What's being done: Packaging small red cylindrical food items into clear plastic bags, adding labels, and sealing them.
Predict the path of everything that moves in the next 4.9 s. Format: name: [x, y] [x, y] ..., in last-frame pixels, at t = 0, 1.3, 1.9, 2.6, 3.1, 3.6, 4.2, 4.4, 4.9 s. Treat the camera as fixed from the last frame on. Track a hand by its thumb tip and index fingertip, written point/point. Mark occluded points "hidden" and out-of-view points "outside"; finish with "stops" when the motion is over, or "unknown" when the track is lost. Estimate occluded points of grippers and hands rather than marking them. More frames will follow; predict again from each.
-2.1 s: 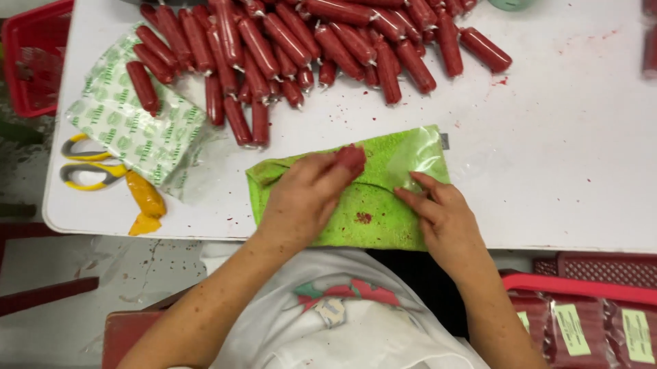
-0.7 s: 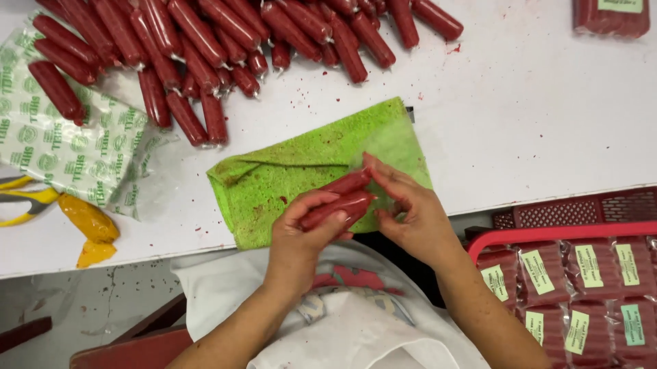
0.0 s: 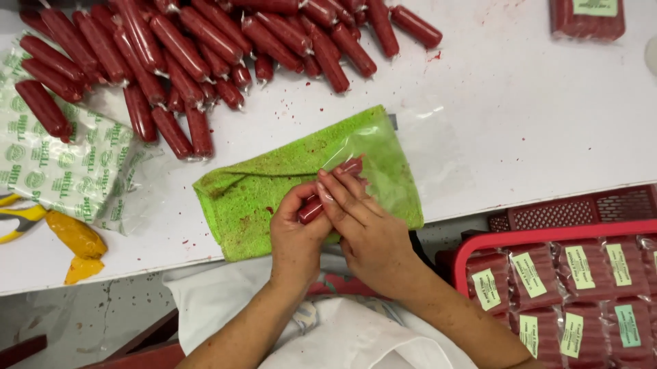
clear plastic bag: [368, 169] [319, 186] [323, 183] [308, 199] [337, 178] [352, 170] [360, 186] [348, 186] [357, 179]
bunch of red sausages: [328, 192] [329, 182] [334, 181] [322, 191] [344, 174] [360, 158] [363, 170] [351, 162] [359, 166]
red sausage: [330, 62] [330, 62] [326, 58] [219, 229] [342, 177] [360, 158] [364, 167] [353, 155] [360, 158]
left hand: [344, 204]/[327, 187] [323, 231]/[332, 202] [318, 221]/[330, 190] [223, 238]/[213, 212] [328, 198]/[336, 176] [341, 210]/[340, 216] [327, 231]/[316, 231] [321, 240]/[315, 242] [362, 201]/[354, 174]
right hand: [346, 224]/[315, 190] [350, 173]/[350, 156] [328, 93]/[336, 55] [378, 180]/[365, 119] [381, 171]/[360, 127] [374, 120]/[351, 102] [339, 222]/[318, 196] [323, 192]/[322, 188] [360, 234]/[361, 232]

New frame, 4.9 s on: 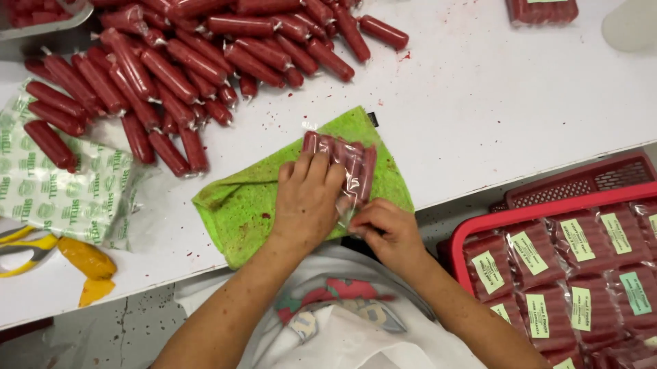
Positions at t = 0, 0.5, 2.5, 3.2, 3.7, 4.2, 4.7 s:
clear plastic bag: [340, 176] [364, 171] [334, 169] [336, 176] [335, 175] [339, 170] [344, 169]
bunch of red sausages: [341, 164] [367, 161] [358, 165] [359, 170] [359, 167] [359, 149] [364, 161]
red sausage: [341, 157] [366, 159] [357, 165] [354, 172] [359, 169] hidden hidden
pale green paper label: hidden hidden outside [373, 155] [252, 170] [243, 175] hidden
left hand: [349, 197]/[337, 172] [341, 179]/[339, 169] [238, 214]/[210, 198] [283, 189]/[278, 178] [243, 161]/[234, 165] [235, 171]/[226, 175] [307, 208]/[308, 195]
right hand: [350, 228]/[350, 225] [340, 228]/[339, 221] outside [367, 155]/[392, 103] [366, 217]/[367, 117] [319, 198]/[314, 172] [305, 195]/[301, 192]

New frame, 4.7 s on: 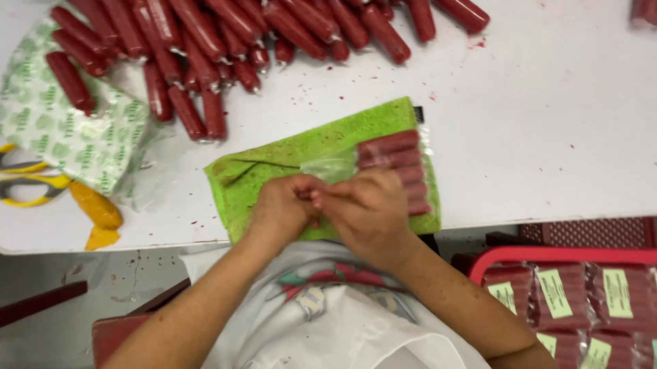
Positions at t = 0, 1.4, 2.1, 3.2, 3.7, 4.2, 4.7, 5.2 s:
clear plastic bag: [372, 172] [366, 180] [379, 198] outside hidden hidden hidden hidden
bunch of red sausages: [395, 169] [397, 184] [384, 203] outside hidden hidden hidden hidden
pale green paper label: hidden [398, 180] hidden outside hidden hidden hidden hidden
clear plastic bag: hidden hidden hidden hidden hidden hidden [133, 172] [430, 177]
green-printed pack of plastic bags: [72, 118] [72, 118] [72, 118] [72, 118] [72, 118] [23, 123] [93, 141] [93, 141]
left hand: [322, 205]/[326, 192] [335, 220]/[327, 205] [337, 207]/[348, 201] unknown
right hand: [321, 204]/[317, 199] [344, 140]/[337, 128] [439, 197]/[451, 180] outside outside [306, 225]/[267, 219] [135, 208]/[135, 207] [478, 131]/[476, 131]

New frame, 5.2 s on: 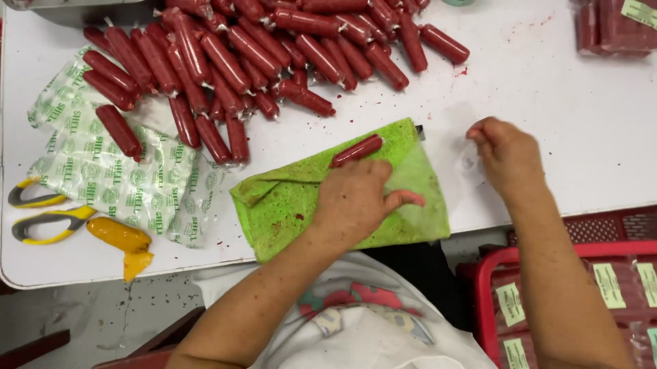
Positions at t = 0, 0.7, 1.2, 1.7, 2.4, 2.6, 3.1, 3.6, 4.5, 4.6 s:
clear plastic bag: [436, 179] [415, 177] [420, 162] [442, 167] [446, 141] [451, 148] [452, 141] [456, 143] [394, 172] [395, 172]
red sausage: [357, 151] [357, 151] [357, 151] [357, 151] [357, 151] [357, 151] [357, 151] [369, 158] [355, 231] [355, 227]
red sausage: [306, 98] [296, 90] [351, 143] [351, 143] [351, 137] [333, 143] [347, 136] [363, 145] [348, 224] [346, 219]
red sausage: hidden hidden [303, 80] [356, 125] [344, 121] [345, 121] [354, 129] [363, 137] hidden hidden
red sausage: [320, 58] [320, 58] [320, 58] [320, 58] [320, 58] [344, 70] [344, 118] [366, 129] hidden hidden
left hand: [421, 202]/[379, 184] [323, 126]/[342, 104] [355, 101]/[338, 82] [343, 141]/[338, 107] [373, 143]/[364, 133] [351, 79]/[359, 71] [343, 149]/[362, 128] [368, 167]/[387, 144] [372, 238]/[365, 201] [370, 233]/[363, 200]
right hand: [475, 136]/[473, 135] [423, 205]/[425, 201] [441, 200]/[422, 178] [457, 211]/[429, 185] [449, 182]/[433, 169] [447, 183]/[433, 173] [442, 183]/[434, 176] [440, 191]/[446, 155] [393, 233]/[353, 191] [389, 232]/[353, 190]

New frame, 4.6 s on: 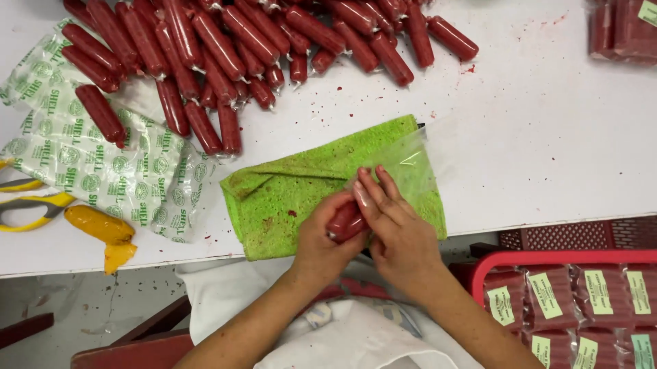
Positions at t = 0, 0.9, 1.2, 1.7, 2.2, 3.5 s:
clear plastic bag: [398, 172] [392, 176] [392, 173] [392, 164] [373, 175] [403, 153]
red sausage: [351, 227] [400, 179] [411, 173] [412, 179] [398, 174] [427, 159]
red sausage: [343, 217] hidden hidden hidden [409, 187] [439, 170]
red sausage: hidden hidden [401, 162] [394, 149] [390, 148] [406, 132]
red sausage: hidden [394, 162] [400, 151] [382, 141] [369, 144] [383, 129]
red sausage: [453, 38] [453, 38] [453, 38] [453, 38] [478, 43] [399, 148]
left hand: [367, 234]/[361, 198] [373, 200]/[378, 139] [367, 200]/[370, 152] [396, 181]/[382, 159] [286, 219]/[298, 187] [389, 177]/[385, 179]
right hand: [387, 233]/[352, 188] [397, 215]/[387, 191] [407, 182]/[410, 158] [406, 174]/[408, 153] [470, 54]/[469, 28] [442, 127]/[420, 88]

